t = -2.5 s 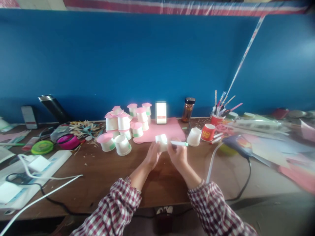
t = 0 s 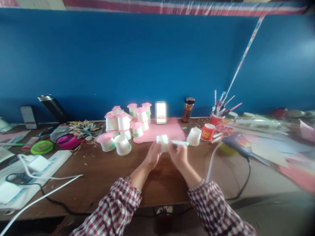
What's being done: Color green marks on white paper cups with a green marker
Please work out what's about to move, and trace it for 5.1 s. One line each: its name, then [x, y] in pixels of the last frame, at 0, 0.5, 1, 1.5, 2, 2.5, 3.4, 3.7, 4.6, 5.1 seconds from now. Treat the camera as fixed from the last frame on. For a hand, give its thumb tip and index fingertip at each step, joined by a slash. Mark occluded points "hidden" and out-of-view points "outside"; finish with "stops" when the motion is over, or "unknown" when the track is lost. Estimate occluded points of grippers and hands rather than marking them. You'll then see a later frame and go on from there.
green marker with white barrel: [179, 142] [179, 143] [179, 142] [179, 142] [180, 143] [172, 146] [172, 146] [172, 146] [183, 143] [179, 144]
white paper cup with green marks: [162, 143] [162, 143] [162, 143] [162, 142] [160, 140] [157, 141] [159, 136] stops
left hand: [161, 142]/[164, 143] [161, 141]/[164, 142] [161, 141]/[164, 142] [161, 141]/[164, 142] [156, 138]/[161, 138] [149, 136]/[158, 137] [155, 138]/[163, 139] stops
right hand: [170, 141]/[168, 143] [170, 140]/[168, 143] [170, 141]/[169, 144] [169, 142]/[169, 146] [175, 138]/[172, 138] [168, 142]/[166, 138] [168, 142]/[168, 137] [168, 143]/[168, 137] [173, 142]/[171, 143] [169, 144]/[169, 145]

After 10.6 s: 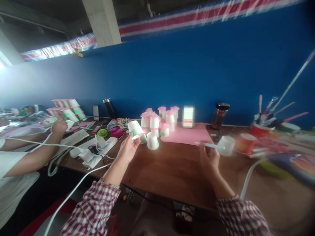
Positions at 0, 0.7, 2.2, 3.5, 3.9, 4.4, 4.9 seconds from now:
green marker with white barrel: [211, 146] [210, 145] [206, 145] [211, 144] [223, 144] [225, 140] [227, 140]
white paper cup with green marks: [136, 130] [150, 130] [152, 140] stops
left hand: [133, 133]/[136, 132] [152, 136]/[147, 130] unknown
right hand: [202, 143]/[200, 144] [201, 143]/[199, 144] [198, 143]/[196, 145] [204, 141]/[202, 145] [216, 138]/[212, 135] [223, 140]/[221, 133] [222, 143]/[223, 135]

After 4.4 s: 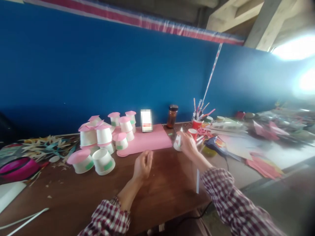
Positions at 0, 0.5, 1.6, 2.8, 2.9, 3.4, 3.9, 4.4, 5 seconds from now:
green marker with white barrel: [180, 139] [182, 139] [175, 142] [183, 142] [183, 142] [162, 147] [160, 156] [155, 159] [167, 150]
plain white paper cup: [178, 142] [178, 142] [152, 141] [156, 153] [155, 153] [148, 146] [148, 146] [145, 147] [143, 146]
plain white paper cup: hidden hidden [167, 145] [176, 145] stops
left hand: [152, 154]/[154, 155] [155, 156]/[156, 153] [144, 149]/[146, 151] [157, 158]/[151, 145] [157, 158]/[150, 145] [151, 152]/[142, 144] [148, 151]/[143, 145] [148, 150]/[147, 145] [139, 147]/[142, 146]
right hand: [179, 140]/[176, 133] [179, 142]/[178, 135] [169, 145]/[170, 135] [178, 144]/[180, 137] [178, 146]/[180, 138] [156, 147]/[158, 139] [153, 152]/[156, 149] [150, 155]/[153, 151] [159, 149]/[157, 152]

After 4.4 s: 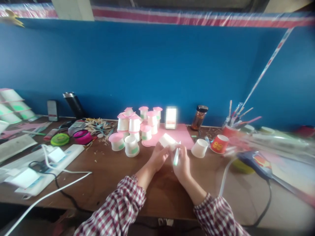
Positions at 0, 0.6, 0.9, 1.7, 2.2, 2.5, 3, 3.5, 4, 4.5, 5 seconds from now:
green marker with white barrel: [177, 155] [191, 150] [188, 152] [190, 152] [195, 148] [193, 149] [190, 150] stops
left hand: [171, 145]/[170, 141] [162, 141]/[164, 140] [163, 140]/[167, 139] [164, 143]/[168, 143] [171, 147]/[166, 138] [167, 144]/[167, 141] stops
right hand: [172, 151]/[175, 148] [182, 147]/[179, 150] [179, 149]/[176, 147] [180, 149]/[177, 149] [187, 144]/[184, 145] [185, 146]/[181, 148] [180, 148]/[177, 151] stops

